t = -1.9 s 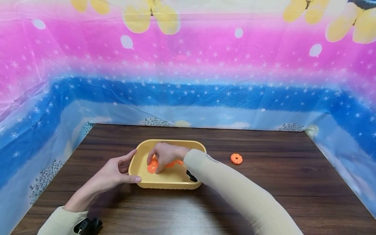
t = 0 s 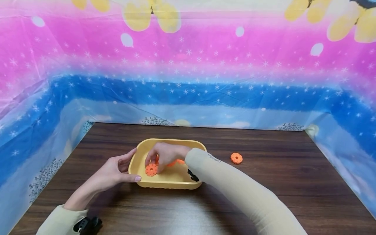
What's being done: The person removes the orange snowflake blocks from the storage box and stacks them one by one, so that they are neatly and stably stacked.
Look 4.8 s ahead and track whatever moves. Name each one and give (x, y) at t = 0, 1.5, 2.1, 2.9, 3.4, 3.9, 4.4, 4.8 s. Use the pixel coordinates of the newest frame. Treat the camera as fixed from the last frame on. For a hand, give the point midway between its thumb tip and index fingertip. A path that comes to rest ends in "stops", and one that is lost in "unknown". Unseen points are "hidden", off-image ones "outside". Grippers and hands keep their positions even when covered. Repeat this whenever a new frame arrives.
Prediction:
orange snowflake block: (152, 170) (174, 148) (191, 146) (216, 148) (231, 151) (237, 155) stops
right hand: (151, 166) (171, 146) (187, 145) (212, 146) (227, 149) (232, 153) stops

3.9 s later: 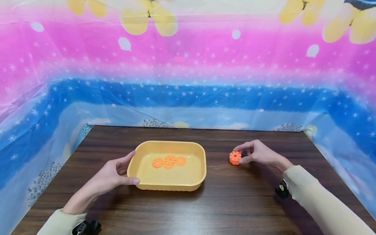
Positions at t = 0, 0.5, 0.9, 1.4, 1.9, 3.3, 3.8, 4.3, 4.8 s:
right hand: (231, 154) (233, 156) (232, 156) (232, 156) (232, 156) (225, 155) (205, 152) (179, 154) (169, 158)

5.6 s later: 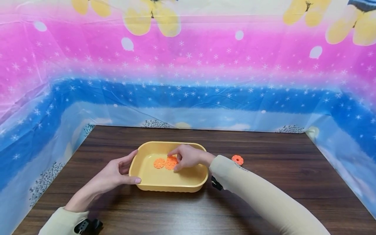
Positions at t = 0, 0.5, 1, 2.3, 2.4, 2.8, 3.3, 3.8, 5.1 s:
orange snowflake block: (172, 161) (173, 163) (174, 166) (169, 164) (169, 164) (173, 160) (184, 154) (198, 151) (238, 156)
right hand: (169, 161) (168, 164) (171, 164) (167, 162) (168, 161) (172, 158) (182, 153) (196, 150) (234, 154)

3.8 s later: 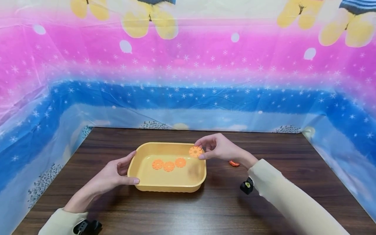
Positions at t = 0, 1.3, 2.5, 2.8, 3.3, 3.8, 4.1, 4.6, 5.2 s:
orange snowflake block: (196, 151) (235, 156) (235, 159) stops
right hand: (194, 150) (232, 154) (231, 157) (231, 157) (231, 158) (232, 157) (230, 156) (215, 154) (188, 155)

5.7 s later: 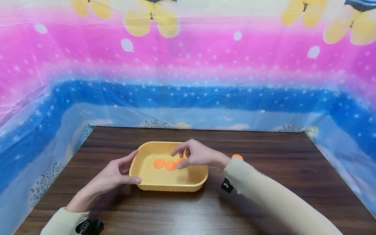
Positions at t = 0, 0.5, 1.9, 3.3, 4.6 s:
orange snowflake block: (170, 166) (170, 166) (171, 169) (171, 171) (178, 160)
right hand: (172, 159) (169, 162) (169, 167) (169, 169) (175, 158)

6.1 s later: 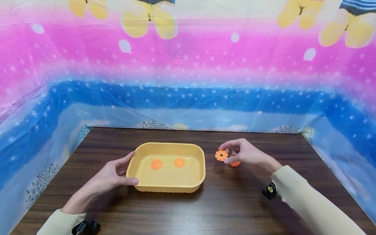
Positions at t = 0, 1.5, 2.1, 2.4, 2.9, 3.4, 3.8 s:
orange snowflake block: (222, 155) (235, 159) stops
right hand: (217, 154) (231, 157) stops

